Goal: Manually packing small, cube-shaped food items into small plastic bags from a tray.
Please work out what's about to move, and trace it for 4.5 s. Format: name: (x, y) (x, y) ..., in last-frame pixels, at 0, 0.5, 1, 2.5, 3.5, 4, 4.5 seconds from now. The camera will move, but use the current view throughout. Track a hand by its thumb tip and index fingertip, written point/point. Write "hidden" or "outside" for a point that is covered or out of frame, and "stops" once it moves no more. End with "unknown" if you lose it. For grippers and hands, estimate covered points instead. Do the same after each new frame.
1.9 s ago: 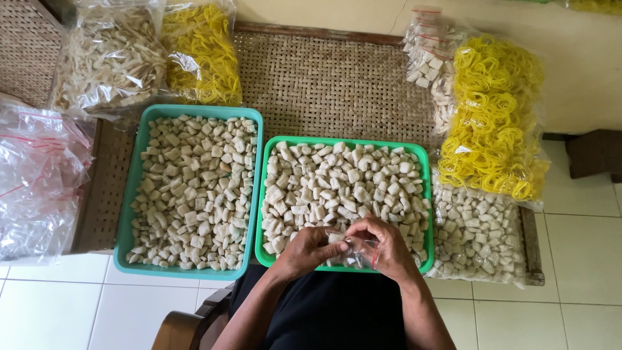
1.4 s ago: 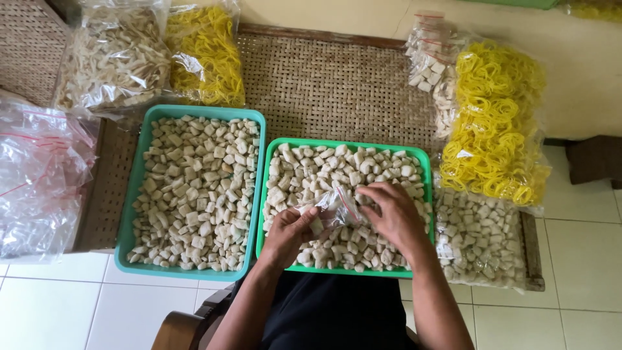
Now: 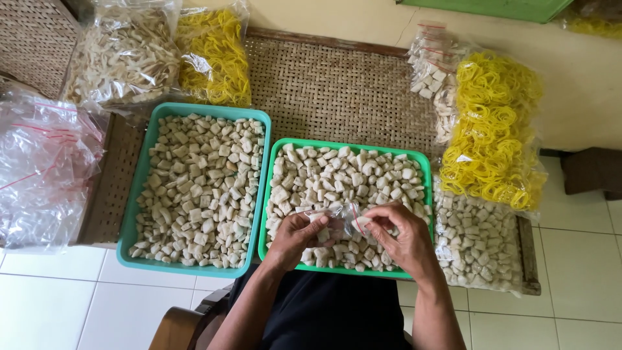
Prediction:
small clear zip bag: (337, 222) (339, 222) (339, 226) (340, 234) (333, 216) (338, 221) (342, 231)
off-white food cube: (362, 224) (355, 219) (348, 226) (340, 240) (327, 225) (333, 228) (339, 236)
off-white food cube: hidden hidden hidden hidden hidden (370, 208) (358, 225)
left hand: (332, 215)/(336, 221) (334, 214)/(340, 221) (337, 217)/(343, 220) (339, 219)/(343, 222) (323, 204)/(329, 207) (329, 208)/(336, 210) (338, 218)/(345, 217)
right hand: (369, 224)/(368, 215) (364, 233)/(360, 217) (361, 235)/(358, 223) (366, 238)/(353, 232) (398, 184)/(398, 178) (378, 216)/(377, 208) (366, 227)/(364, 206)

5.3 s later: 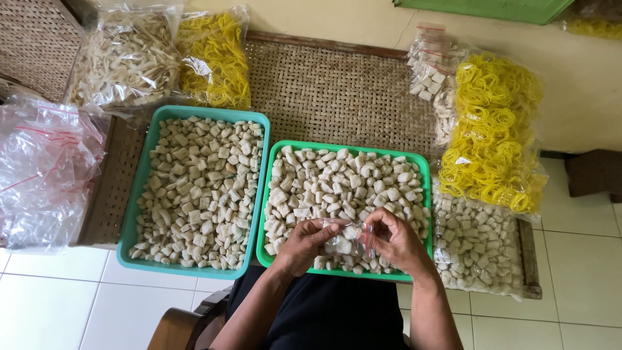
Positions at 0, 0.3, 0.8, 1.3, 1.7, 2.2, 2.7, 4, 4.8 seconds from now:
small clear zip bag: (345, 239) (348, 241) (349, 240) (334, 225) (330, 215) (335, 220) (342, 226) (338, 232) (338, 226)
off-white food cube: (342, 246) (346, 247) (346, 247) (330, 235) (328, 228) (332, 231) (336, 236) (340, 242) (332, 238)
off-white food cube: (351, 232) (350, 233) (348, 230) (330, 216) (325, 210) (330, 214) (335, 219) (339, 224) (327, 221)
off-white food cube: hidden hidden hidden hidden hidden (413, 205) (363, 219) (354, 238) (344, 229)
left hand: (338, 226)/(345, 224) (340, 229)/(347, 227) (347, 240)/(348, 225) (332, 225)/(331, 214) (326, 220)/(326, 207) (332, 227)/(331, 212) (337, 232)/(336, 216) (343, 232)/(344, 220) (333, 228)/(332, 214)
right hand: (359, 239)/(362, 231) (356, 238)/(358, 229) (354, 239)/(357, 229) (388, 220)/(385, 209) (418, 223)/(412, 206) (421, 211)/(420, 200) (374, 221)/(374, 215) (365, 243)/(355, 231) (384, 200)/(376, 192)

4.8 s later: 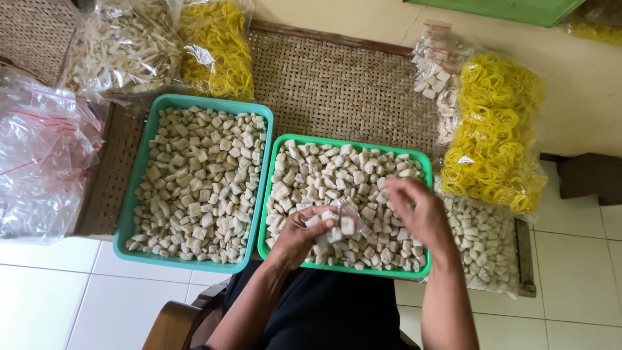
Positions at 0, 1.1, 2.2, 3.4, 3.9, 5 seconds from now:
small clear zip bag: (341, 223) (338, 220) (340, 229) (339, 228) (347, 238) (354, 237)
off-white food cube: hidden (358, 208) (367, 222) hidden hidden hidden
left hand: (336, 224)/(335, 210) (336, 219)/(334, 206) (339, 232)/(339, 215) (343, 227)/(341, 213) (349, 229)/(351, 213) (353, 219)/(354, 220)
right hand: (388, 197)/(380, 189) (363, 213)/(357, 202) (375, 233)/(371, 217) (356, 226)/(358, 216) (361, 231)/(359, 225) (365, 224)/(364, 216)

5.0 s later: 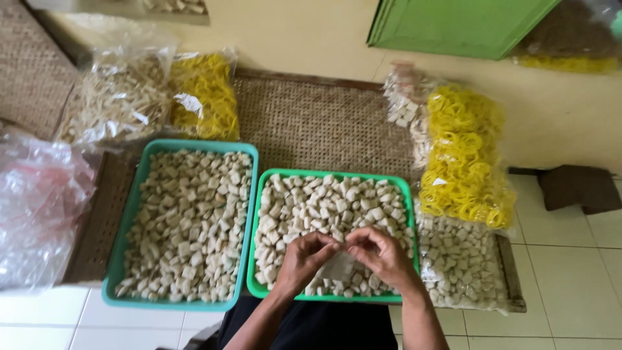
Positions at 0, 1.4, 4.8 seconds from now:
small clear zip bag: (339, 263) (409, 108) hidden
left hand: (337, 246)/(339, 247) (303, 224)/(308, 216) outside
right hand: (349, 250)/(347, 242) (420, 116)/(419, 105) unknown

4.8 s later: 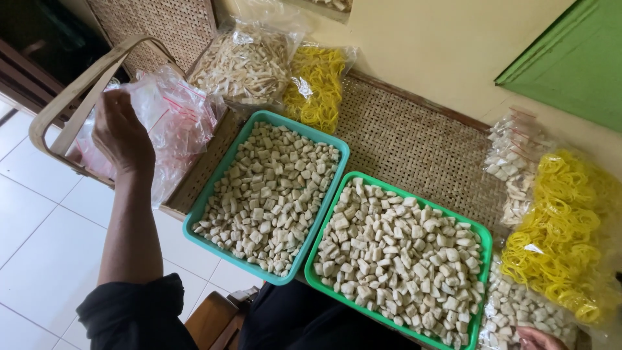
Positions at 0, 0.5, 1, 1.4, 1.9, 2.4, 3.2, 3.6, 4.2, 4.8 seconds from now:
small clear zip bag: hidden hidden (172, 107) (241, 119) (413, 242) (412, 280) (437, 285) (452, 282) (412, 229) (429, 256)
left hand: (118, 94)/(121, 100) (161, 113)/(159, 109) (176, 111)/(169, 103) (240, 119)/(237, 115) (418, 255)/(410, 251) (402, 283)/(406, 281) (431, 280)/(442, 266) (448, 297)/(443, 288) (402, 229)/(404, 228) (420, 257)/(420, 258)

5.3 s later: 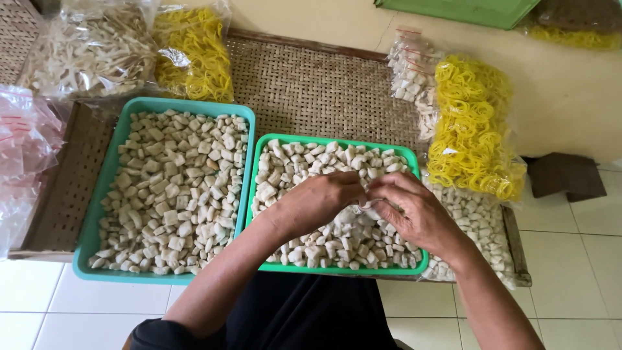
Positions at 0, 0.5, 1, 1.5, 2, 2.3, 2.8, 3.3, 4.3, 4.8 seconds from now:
small clear zip bag: (358, 215) (356, 198) (347, 214) (350, 222) (354, 227) (350, 221) (277, 169) (300, 186) (353, 230) (352, 238)
off-white food cube: (364, 195) (347, 201) (338, 213) (336, 228) (341, 240) hidden hidden hidden hidden hidden
left hand: (357, 204)/(359, 207) (335, 194)/(326, 158) (349, 218)/(354, 209) (339, 203)/(350, 222) (345, 205)/(353, 232) (353, 228)/(349, 208) (277, 188)/(260, 159) (294, 205)/(286, 174) (350, 246)/(354, 217) (355, 249)/(358, 223)
right hand: (373, 207)/(368, 201) (369, 214)/(364, 211) (364, 221)/(345, 208) (370, 232)/(346, 217) (373, 240)/(348, 226) (368, 232)/(342, 216) (285, 182)/(276, 172) (306, 178)/(298, 171) (387, 230)/(381, 207) (381, 233)/(373, 216)

